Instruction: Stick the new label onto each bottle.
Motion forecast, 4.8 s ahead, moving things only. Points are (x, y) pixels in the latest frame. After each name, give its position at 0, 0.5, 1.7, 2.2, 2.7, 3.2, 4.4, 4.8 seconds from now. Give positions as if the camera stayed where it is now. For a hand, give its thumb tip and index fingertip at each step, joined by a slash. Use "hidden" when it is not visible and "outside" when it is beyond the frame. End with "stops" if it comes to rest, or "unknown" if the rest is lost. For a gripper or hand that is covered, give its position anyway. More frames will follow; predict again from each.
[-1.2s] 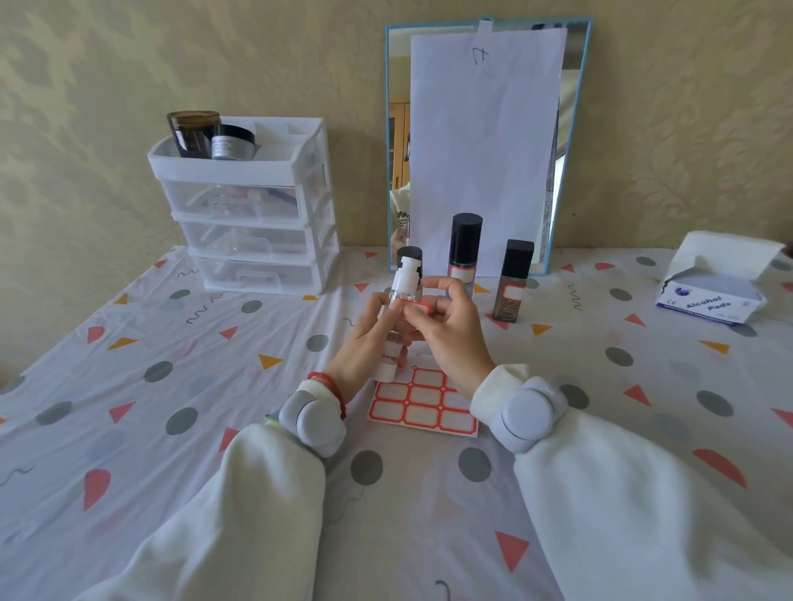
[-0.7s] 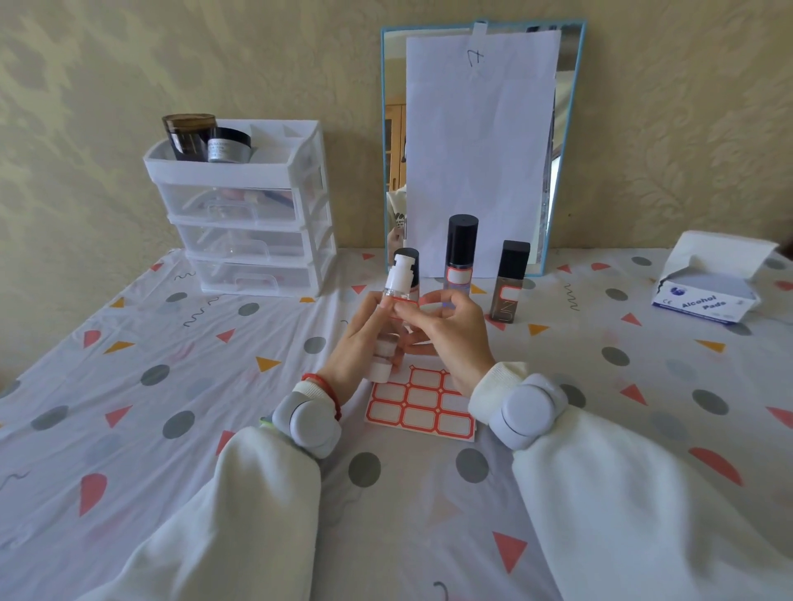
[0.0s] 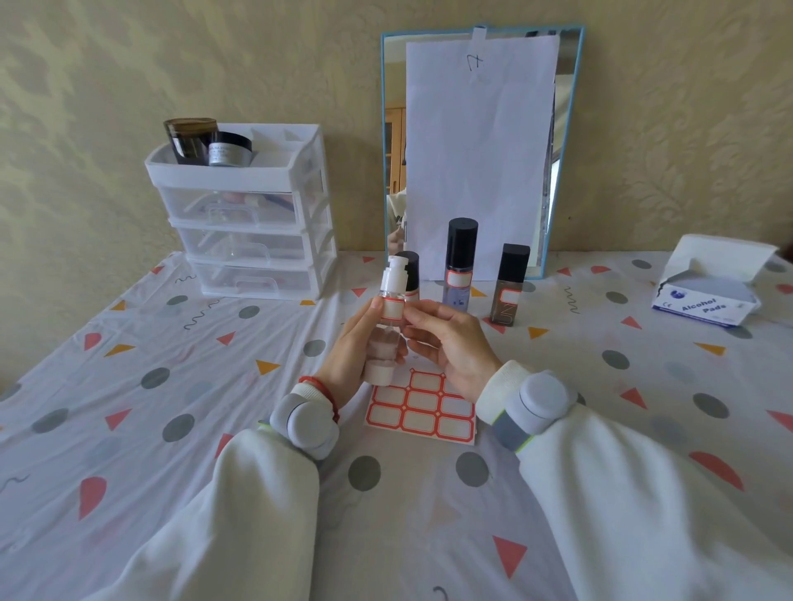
clear pump bottle with white top: (389, 316) (383, 312) (376, 277) stops
tall purple bottle with black cap: (458, 266) (458, 266) (458, 266) (444, 270) (440, 273) stops
square brown bottle with black cap: (509, 285) (509, 285) (509, 285) (509, 285) (509, 285) (509, 285) (504, 286) (471, 287)
left hand: (385, 297)/(409, 309) (387, 297)/(395, 309) (393, 291)/(372, 257) (389, 294)/(373, 262) (391, 298)/(367, 266) (444, 229)/(467, 204) (422, 237)/(432, 222) (402, 272)/(409, 276)
right hand: (405, 309)/(400, 305) (411, 322)/(404, 322) (449, 282)/(487, 248) (424, 296)/(440, 275) (451, 269)/(457, 256) (452, 261)/(445, 262) (489, 292)/(506, 277) (462, 295)/(467, 278)

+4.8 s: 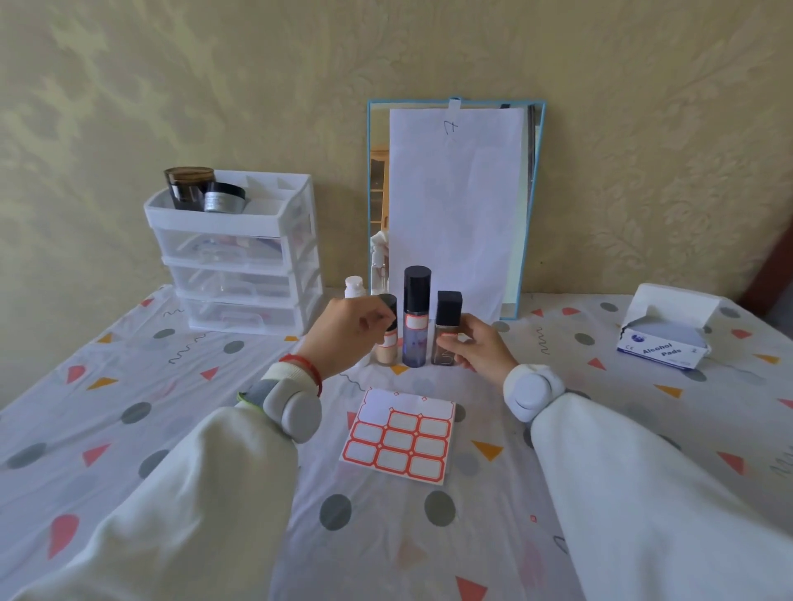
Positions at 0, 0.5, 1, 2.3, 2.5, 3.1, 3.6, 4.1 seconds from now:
sheet of red-bordered labels: (400, 434) (400, 434) (403, 436) (588, 406) (605, 399) (605, 445) stops
left hand: (380, 315)/(387, 318) (379, 354)/(385, 351) (401, 412)/(402, 381) (542, 359)/(545, 353) (559, 371)/(565, 360) (560, 399)/(590, 414) (567, 402)/(583, 410) (613, 360)/(612, 313)
right hand: (438, 335)/(444, 319) (465, 351)/(475, 342) (430, 412)/(435, 405) (615, 354)/(627, 379) (619, 371)/(646, 355) (613, 412)/(620, 397) (627, 412)/(607, 395) (677, 361)/(717, 331)

